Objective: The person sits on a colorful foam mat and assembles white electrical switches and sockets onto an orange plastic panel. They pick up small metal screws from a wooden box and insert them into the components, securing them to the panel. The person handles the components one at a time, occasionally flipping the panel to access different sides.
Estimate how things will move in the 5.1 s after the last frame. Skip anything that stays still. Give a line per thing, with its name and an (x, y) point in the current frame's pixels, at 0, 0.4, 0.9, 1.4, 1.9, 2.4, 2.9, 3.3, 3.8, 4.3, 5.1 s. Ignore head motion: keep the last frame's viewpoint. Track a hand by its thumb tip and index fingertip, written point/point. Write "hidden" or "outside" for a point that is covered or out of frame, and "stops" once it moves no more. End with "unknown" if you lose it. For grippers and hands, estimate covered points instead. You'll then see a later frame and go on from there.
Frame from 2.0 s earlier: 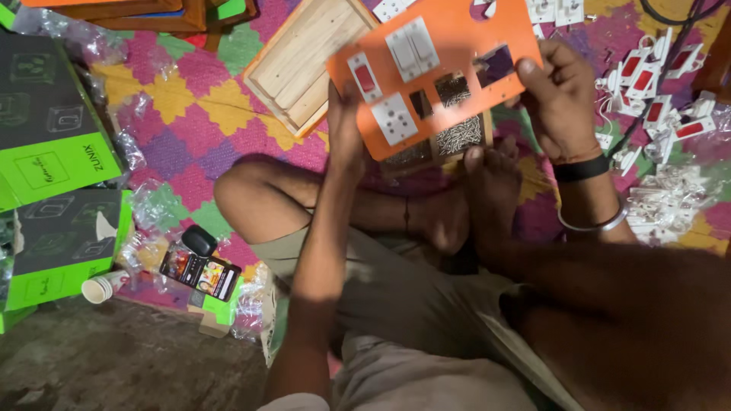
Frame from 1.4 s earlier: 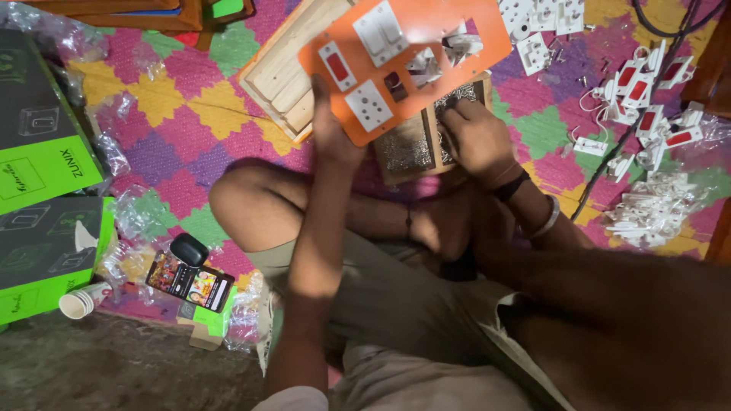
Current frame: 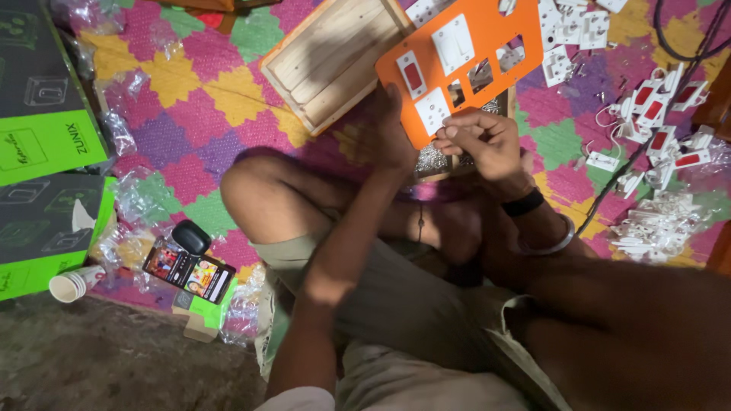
orange plastic switchboard panel: (459, 59) (466, 62) (429, 48) (446, 53) (479, 65) (501, 79) (503, 76) (468, 51) (519, 63) (481, 63) (440, 34)
left hand: (387, 88)/(405, 66) (396, 93)/(420, 76) (342, 81)/(360, 50) (369, 83)/(383, 55) (404, 92)/(427, 84) (431, 105)/(447, 84) (432, 108)/(450, 88) (389, 93)/(417, 72) (470, 162)/(477, 123) (425, 102)/(414, 70) (399, 91)/(377, 61)
right hand: (452, 130)/(446, 123) (452, 129)/(449, 127) (459, 138)/(471, 126) (483, 131)/(481, 122) (457, 126)/(451, 118) (463, 125)/(460, 122) (466, 123)/(469, 124) (490, 119)/(480, 137) (540, 93)/(532, 96) (493, 68)/(490, 74) (426, 165)/(420, 154)

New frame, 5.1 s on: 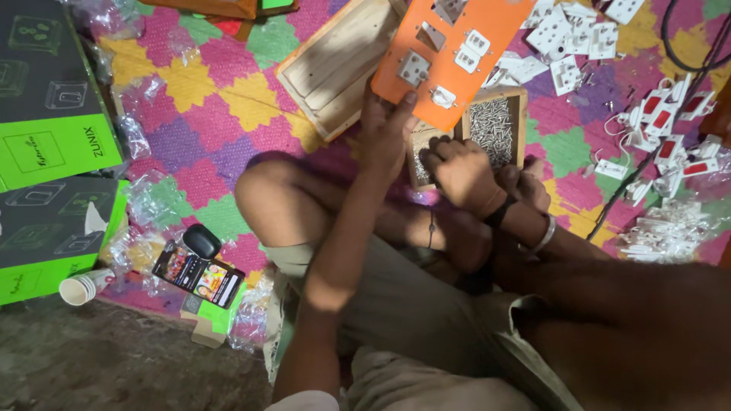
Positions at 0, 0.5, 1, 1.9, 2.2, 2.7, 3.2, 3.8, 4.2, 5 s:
orange plastic switchboard panel: (452, 43) (469, 33) (466, 38) (480, 55) (444, 45) (445, 48) (454, 38) (483, 48) (489, 51) (483, 49)
left hand: (411, 98)/(390, 68) (420, 99)/(403, 70) (425, 97)/(411, 71) (433, 110)/(425, 86) (409, 91)/(393, 62) (410, 96)/(394, 67) (414, 93)/(398, 62) (440, 103)/(438, 77) (444, 107)/(433, 74) (438, 108)/(428, 84)
right hand: (435, 171)/(429, 160) (431, 169)/(428, 160) (428, 165)/(428, 159) (502, 107)/(497, 102) (457, 160)/(458, 145) (432, 168)/(431, 155) (434, 173)/(434, 169) (464, 92)/(458, 92) (465, 95)/(463, 94) (450, 118)/(464, 94)

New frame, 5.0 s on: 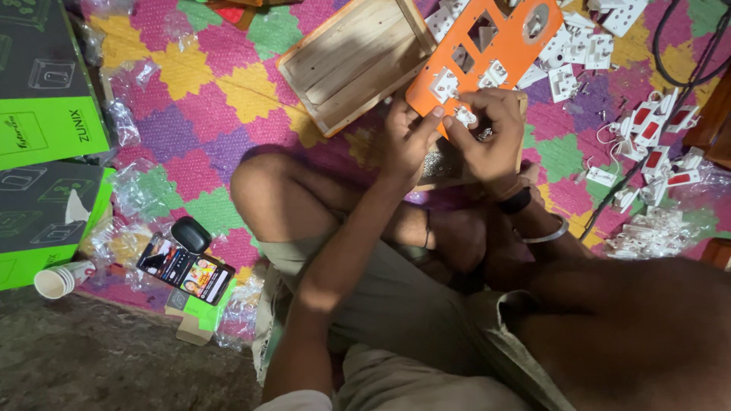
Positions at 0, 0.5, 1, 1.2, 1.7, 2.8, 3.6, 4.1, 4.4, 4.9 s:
orange plastic switchboard panel: (484, 55) (484, 56) (442, 50) (465, 56) (475, 55) (505, 60) (522, 71) (525, 73) (528, 77) (536, 82)
left hand: (437, 111)/(429, 88) (437, 107)/(428, 83) (409, 96)/(396, 69) (426, 81)/(419, 67) (439, 84)/(428, 55) (453, 115)/(437, 74) (470, 129)/(465, 93) (471, 130)/(468, 95) (472, 134)/(472, 98) (478, 138)/(475, 103)
right hand: (450, 121)/(464, 99) (458, 124)/(472, 110) (428, 177)/(423, 167) (431, 176)/(420, 158) (423, 171)/(427, 165) (496, 105)/(491, 100) (487, 97)/(486, 93) (484, 101)/(488, 96) (488, 100)/(496, 100) (502, 93)/(517, 95)

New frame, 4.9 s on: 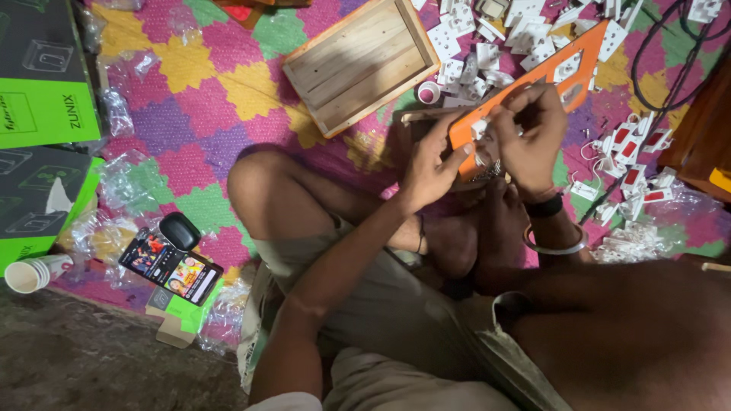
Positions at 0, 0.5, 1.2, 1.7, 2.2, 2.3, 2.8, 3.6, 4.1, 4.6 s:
orange plastic switchboard panel: (529, 97) (544, 92) (476, 87) (440, 64) (447, 77) (445, 78) (476, 77) (493, 81) (455, 59) (468, 79)
narrow white switch: hidden hidden hidden hidden hidden hidden (479, 116) (481, 111) (442, 96) (456, 113)
left hand: (472, 148)/(470, 114) (462, 142)/(474, 118) (407, 109)/(415, 93) (356, 86)/(386, 65) (376, 90)/(389, 72) (376, 93)/(388, 74) (404, 96)/(412, 78) (424, 102)/(441, 91) (378, 80)/(385, 56) (399, 93)/(403, 75)
right hand: (498, 105)/(512, 108) (578, 108)/(557, 104) (502, 134)/(487, 114) (572, 93)/(582, 82) (546, 77)/(559, 55) (545, 73)/(559, 56) (471, 128)/(489, 120) (481, 120)/(489, 124) (470, 169)/(480, 160) (499, 155)/(502, 159)

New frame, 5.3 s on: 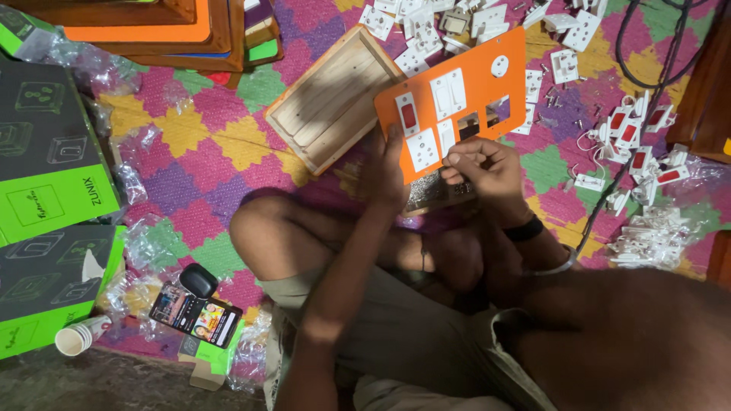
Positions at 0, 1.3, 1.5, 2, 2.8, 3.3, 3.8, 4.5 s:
orange plastic switchboard panel: (452, 105) (456, 108) (461, 118) (471, 123) (477, 108) (495, 118) (431, 108) (403, 88)
narrow white switch: (447, 136) (447, 138) (453, 146) (458, 153) (461, 135) (468, 147) (407, 116) (380, 100)
left hand: (391, 126)/(407, 111) (400, 134)/(388, 127) (404, 128)/(411, 109) (415, 131)/(436, 124) (402, 135)/(400, 113) (461, 182)/(476, 144) (384, 145)/(384, 122) (348, 128)/(362, 107)
right hand: (454, 155)/(452, 152) (489, 145)/(487, 138) (477, 145)/(469, 136) (464, 144)/(464, 144) (545, 115)/(547, 97) (551, 87)/(556, 45) (486, 76)/(500, 35) (411, 201)/(405, 188)

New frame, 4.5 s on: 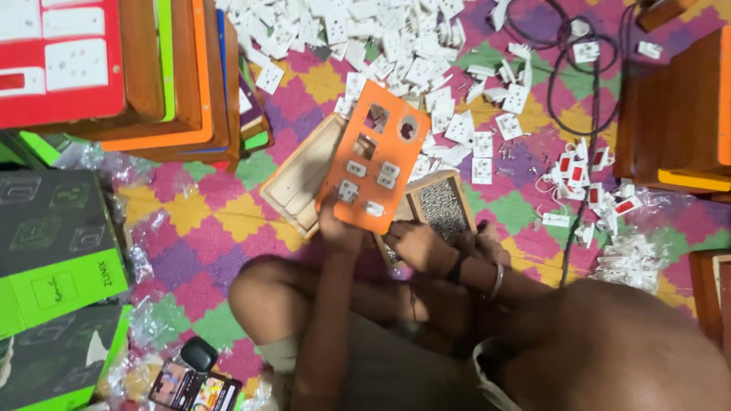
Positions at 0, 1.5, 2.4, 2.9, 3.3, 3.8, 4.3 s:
orange plastic switchboard panel: (375, 156) (396, 155) (415, 169) stops
narrow white switch: (356, 168) (382, 165) (402, 179) (405, 181) (402, 182) stops
left hand: (332, 194)/(342, 176) (369, 200)/(362, 184) (378, 198)/(385, 186) stops
right hand: (396, 251)/(389, 240) (404, 243)/(403, 240) (412, 189)/(413, 187) (418, 192)/(418, 190) (414, 194)/(415, 188) (404, 205)/(417, 189) (405, 208)/(415, 192)

